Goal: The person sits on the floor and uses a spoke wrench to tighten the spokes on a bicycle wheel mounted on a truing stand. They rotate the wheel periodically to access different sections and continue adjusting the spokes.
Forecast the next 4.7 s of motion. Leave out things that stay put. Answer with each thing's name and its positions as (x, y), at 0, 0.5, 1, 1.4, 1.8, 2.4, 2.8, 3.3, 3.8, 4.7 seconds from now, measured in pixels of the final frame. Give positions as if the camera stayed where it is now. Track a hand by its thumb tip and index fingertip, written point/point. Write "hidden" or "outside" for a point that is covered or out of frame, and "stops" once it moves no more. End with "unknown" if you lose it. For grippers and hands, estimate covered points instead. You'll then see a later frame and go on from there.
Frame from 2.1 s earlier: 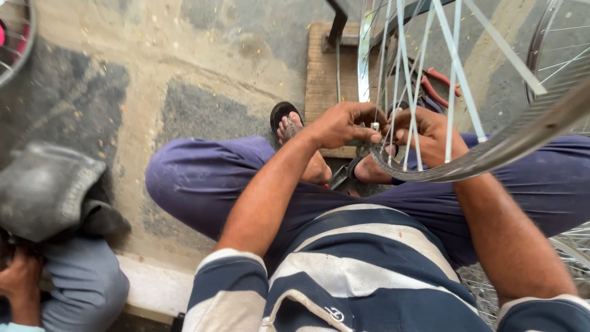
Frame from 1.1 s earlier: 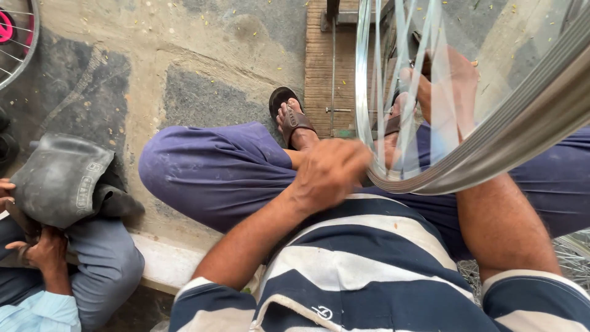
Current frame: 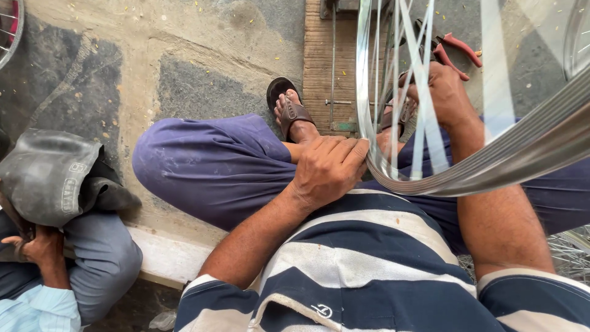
silver spoked bicycle wheel: (456, 88) (455, 87) (457, 86) (457, 87) (462, 89) (455, 89) (461, 52) outside outside outside
left hand: (372, 163)/(368, 140) (378, 166)/(379, 149) (365, 156)/(365, 136) (367, 156)/(364, 139) (393, 192)/(379, 167) (365, 157)/(366, 141) (379, 69)/(371, 47) (397, 57)/(392, 52) (408, 94)/(390, 77) (414, 111)/(424, 96)
right hand: (403, 88)/(406, 84) (390, 110)/(387, 104) (393, 105)/(391, 100) (391, 100)/(390, 103) (390, 92)/(389, 106) (396, 90)/(399, 97) (401, 95)/(399, 77) (394, 94)/(387, 82) (410, 116)/(412, 86) (421, 139)/(430, 123)

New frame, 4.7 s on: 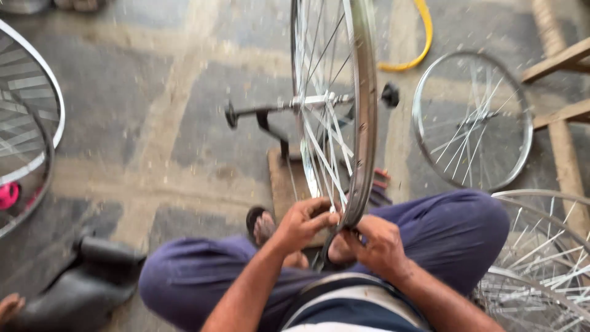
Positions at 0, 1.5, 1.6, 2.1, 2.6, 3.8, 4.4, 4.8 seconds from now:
silver spoked bicycle wheel: (334, 101) (348, 112) (348, 112) (362, 118) (363, 165) (351, 167) (361, 168) (369, 171)
small round metal spoke wrench: hidden (331, 223) (331, 222) (335, 225) (337, 207) (333, 216) (333, 208) (324, 190)
left hand: (335, 217)/(340, 210) (337, 226)/(333, 221) (340, 224)/(328, 220) (331, 200)/(324, 201) (331, 189)/(318, 171) (330, 190)/(325, 182) (334, 190)/(317, 172) (330, 192)/(314, 170)
right hand: (342, 231)/(343, 219) (342, 243)/(342, 232) (339, 241)/(338, 233) (335, 227)/(338, 213) (338, 209)/(334, 196) (339, 213)/(322, 185) (332, 207)/(331, 203) (325, 189)/(324, 181)

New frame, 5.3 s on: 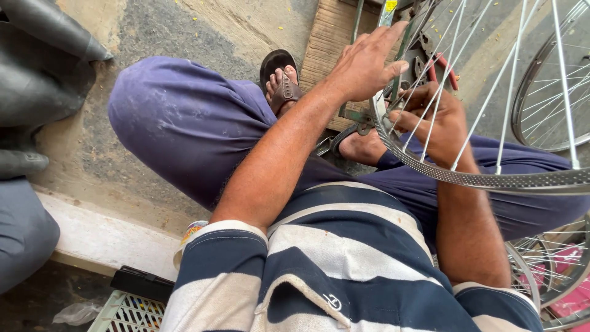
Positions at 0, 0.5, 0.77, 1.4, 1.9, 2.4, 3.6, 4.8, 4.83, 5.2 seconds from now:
silver spoked bicycle wheel: (489, 83) (488, 80) (492, 80) (488, 84) (485, 93) (511, 40) (479, 91) (475, 90) (474, 90) (479, 92)
small round metal spoke wrench: (395, 107) (392, 109) (395, 105) (398, 127) (389, 98) (384, 109) hidden (402, 93) (402, 92) (407, 104)
left hand: (402, 65)/(401, 19) (403, 66)/(400, 21) (404, 69)/(402, 23) (408, 87)/(401, 47) (398, 79)/(400, 67) (392, 92)/(397, 73) (380, 154)/(394, 134) (421, 70)/(409, 32) (421, 72)/(410, 37) (442, 84)/(422, 59)
right hand: (397, 113)/(404, 97) (394, 113)/(392, 96) (379, 106)/(406, 83) (401, 138)/(396, 115) (399, 101)/(398, 83) (376, 131)/(390, 108) (442, 72)/(446, 67) (404, 92)/(404, 78) (404, 91)/(404, 77) (405, 107)/(412, 89)

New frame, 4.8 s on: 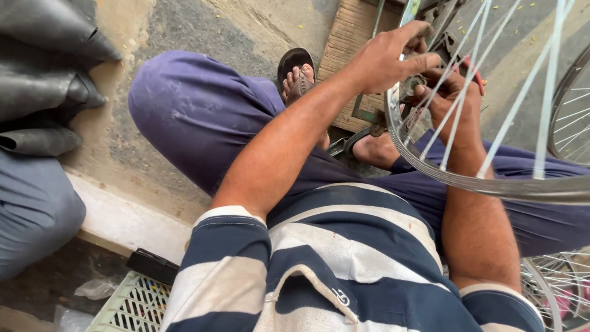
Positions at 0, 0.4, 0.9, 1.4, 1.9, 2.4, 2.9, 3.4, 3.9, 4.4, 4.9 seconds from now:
silver spoked bicycle wheel: (489, 88) (492, 89) (501, 80) (502, 77) (505, 80) (507, 79) (506, 81) (510, 78) (518, 76) (515, 88) (485, 100)
small round metal spoke wrench: (413, 89) (416, 99) (418, 108) (440, 131) (428, 100) (412, 104) (413, 113) (410, 102) (428, 126) (412, 95) (405, 92)
left hand: (433, 67)/(424, 33) (453, 79)/(435, 54) (461, 80)/(438, 58) (482, 82)/(448, 73) (455, 60)/(436, 32) (458, 72)/(444, 7) (459, 78)/(446, 16) (457, 79)/(441, 18) (473, 79)/(451, 25) (430, 62)/(430, 53) (418, 68)/(418, 60)
right hand: (415, 88)/(416, 73) (414, 103)/(422, 85) (408, 102)/(420, 89) (439, 133)/(432, 113) (437, 98)/(436, 82) (421, 104)/(415, 87) (417, 120)/(412, 102) (398, 110)/(418, 96) (429, 138)/(423, 114) (417, 97)/(416, 83) (400, 105)/(404, 92)

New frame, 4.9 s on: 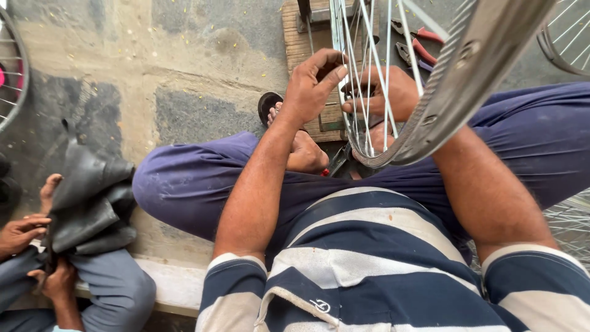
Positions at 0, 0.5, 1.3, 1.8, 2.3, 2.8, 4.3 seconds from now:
silver spoked bicycle wheel: (424, 69) (417, 65) (405, 84) (408, 84) (402, 88) (417, 65) (424, 48)
small round metal spoke wrench: (348, 94) (348, 96) hidden hidden hidden (356, 96) (366, 110)
left hand: (346, 70)/(346, 62) (355, 104)/(344, 85) (345, 161)/(349, 141) (346, 161)/(344, 143) (355, 174)/(348, 158) (347, 53)/(335, 23) (371, 66)/(355, 14)
right hand: (347, 108)/(350, 93) (359, 89)/(356, 81) (381, 71)/(384, 60) (381, 69)/(384, 62) (375, 72)/(379, 65) (358, 95)/(353, 81) (365, 120)/(365, 102)

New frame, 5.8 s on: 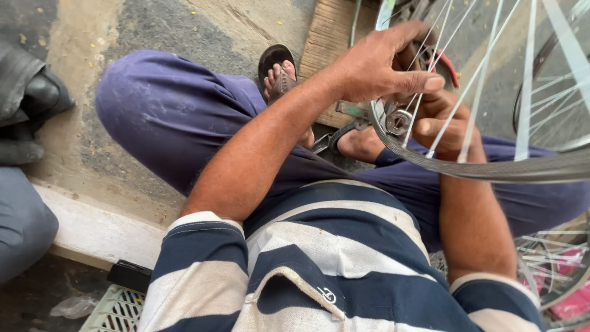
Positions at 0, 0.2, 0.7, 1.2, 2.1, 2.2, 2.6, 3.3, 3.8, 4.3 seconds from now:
silver spoked bicycle wheel: (484, 78) (482, 82) (484, 81) (490, 76) (482, 69) (501, 79) (488, 88) (457, 103) (459, 104) (519, 91)
small round metal spoke wrench: (398, 122) (394, 116) (395, 87) (384, 99) (376, 94) (382, 84) hidden hidden hidden hidden
left hand: (432, 89)/(424, 31) (432, 88)/(423, 27) (402, 62)/(406, 55) (392, 94)/(398, 77) (389, 90)/(394, 62) (416, 87)/(419, 66) (408, 166)/(413, 148) (368, 152)/(374, 131) (368, 150)/(374, 131) (481, 194)/(467, 153)
right hand: (419, 127)/(398, 104) (391, 119)/(390, 95) (397, 88)/(399, 72) (390, 106)/(394, 88) (380, 100)/(385, 86) (385, 90)/(392, 80) (409, 78)/(418, 74) (408, 76)/(416, 76) (406, 77)/(415, 76) (407, 73)/(417, 67)

